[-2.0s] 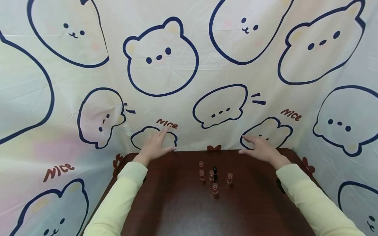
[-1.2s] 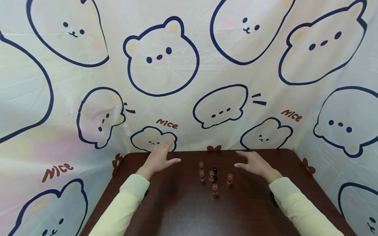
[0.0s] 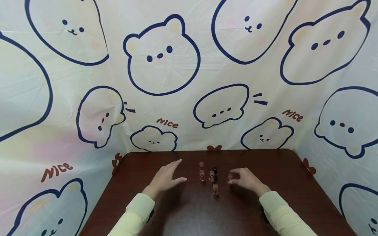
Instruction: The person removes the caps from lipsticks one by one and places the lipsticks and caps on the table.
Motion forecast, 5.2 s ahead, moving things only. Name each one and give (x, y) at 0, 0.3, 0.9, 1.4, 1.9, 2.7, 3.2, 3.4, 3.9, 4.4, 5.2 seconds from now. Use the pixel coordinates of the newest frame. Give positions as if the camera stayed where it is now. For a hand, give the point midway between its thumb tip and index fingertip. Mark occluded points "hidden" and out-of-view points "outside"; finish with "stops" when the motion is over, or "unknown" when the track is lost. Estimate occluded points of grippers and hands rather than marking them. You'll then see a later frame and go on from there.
rose gold lipstick tube: (230, 182) (230, 182) (230, 182) (230, 182) (230, 176) (221, 166) (218, 161) (217, 160) (214, 159) (212, 159) (209, 162)
clear pink lipstick cap: (230, 176) (230, 176) (230, 177) (231, 177) (232, 172) (227, 163) (224, 159) (223, 158) (221, 157) (219, 158) (217, 161)
left hand: (180, 169) (181, 173) (183, 177) (184, 178) (184, 179) (188, 174) (191, 169) (193, 166) (198, 163) (201, 161) (204, 162)
right hand: (226, 178) (225, 179) (225, 180) (225, 180) (226, 174) (223, 164) (220, 159) (219, 158) (217, 157) (214, 158) (211, 161)

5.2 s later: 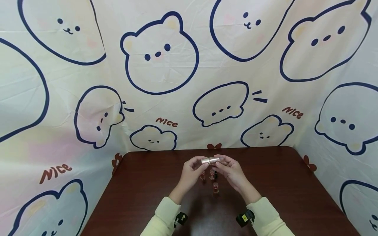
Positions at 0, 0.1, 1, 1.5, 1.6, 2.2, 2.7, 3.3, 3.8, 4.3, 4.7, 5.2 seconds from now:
rose gold lipstick tube: (209, 161) (209, 161) (208, 162) (201, 160) (199, 160) (190, 160) (184, 161) (176, 162) (168, 164) (162, 164) (159, 165) (151, 169)
clear pink lipstick cap: (217, 159) (217, 159) (216, 161) (223, 158) (225, 157) (238, 155) (248, 156) (266, 158) (275, 160) (280, 164) (282, 169) (285, 175)
left hand: (204, 161) (204, 162) (202, 163) (194, 161) (193, 161) (184, 162) (179, 161) (173, 163) (164, 165) (159, 167) (156, 168) (149, 171)
right hand: (211, 159) (211, 159) (211, 160) (219, 157) (222, 156) (234, 155) (245, 155) (262, 157) (271, 158) (276, 163) (282, 168) (283, 174)

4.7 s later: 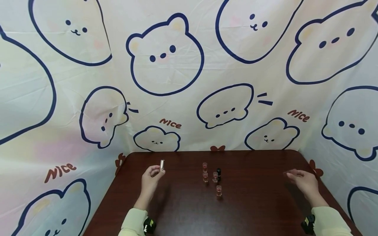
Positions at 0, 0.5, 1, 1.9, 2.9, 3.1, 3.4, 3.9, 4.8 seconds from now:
rose gold lipstick tube: (162, 167) (154, 170) (148, 176) (145, 179) stops
clear pink lipstick cap: (288, 174) (291, 180) (293, 183) stops
left hand: (159, 169) (152, 173) (147, 178) (143, 182) stops
right hand: (287, 172) (288, 178) (288, 183) (288, 186) (287, 177) (278, 175) (260, 175) (237, 180) (214, 191)

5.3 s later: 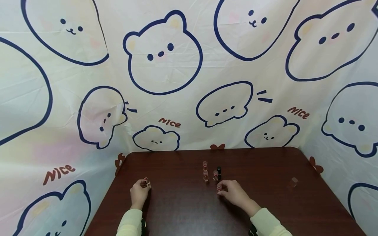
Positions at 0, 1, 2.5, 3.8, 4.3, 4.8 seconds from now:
rose gold lipstick tube: (220, 193) (224, 182) (225, 154) (215, 148) (213, 150) (212, 152)
clear pink lipstick cap: (220, 187) (226, 176) (233, 152) (223, 147) (221, 149) (219, 151)
left hand: (144, 184) (143, 182) (169, 154) (203, 150) (207, 151) (207, 153)
right hand: (213, 190) (220, 180) (229, 152) (220, 146) (217, 148) (215, 150)

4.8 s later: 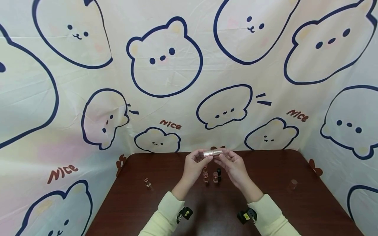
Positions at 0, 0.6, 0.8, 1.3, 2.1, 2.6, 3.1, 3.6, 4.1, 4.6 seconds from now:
rose gold lipstick tube: (211, 153) (211, 155) (210, 155) (198, 153) (185, 156) (179, 158) (174, 159) (172, 161) (170, 161) (168, 164)
clear pink lipstick cap: (219, 152) (219, 154) (224, 153) (235, 150) (255, 154) (272, 160) (273, 167) (276, 171) stops
left hand: (207, 154) (206, 157) (204, 156) (192, 155) (180, 157) (176, 160) (171, 164) (170, 165) (168, 165) (166, 166)
right hand: (215, 152) (214, 154) (217, 153) (232, 149) (253, 153) (266, 163) (269, 174) (271, 177) stops

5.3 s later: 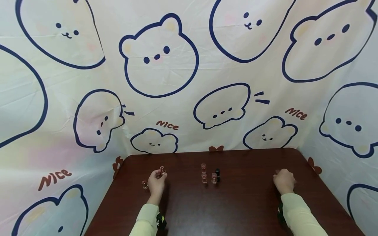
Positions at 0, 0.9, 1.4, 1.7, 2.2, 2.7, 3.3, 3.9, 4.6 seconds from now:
right hand: (274, 175) (274, 176) (273, 175) (273, 174) (271, 175) (261, 164) (227, 169) (212, 178) (209, 180)

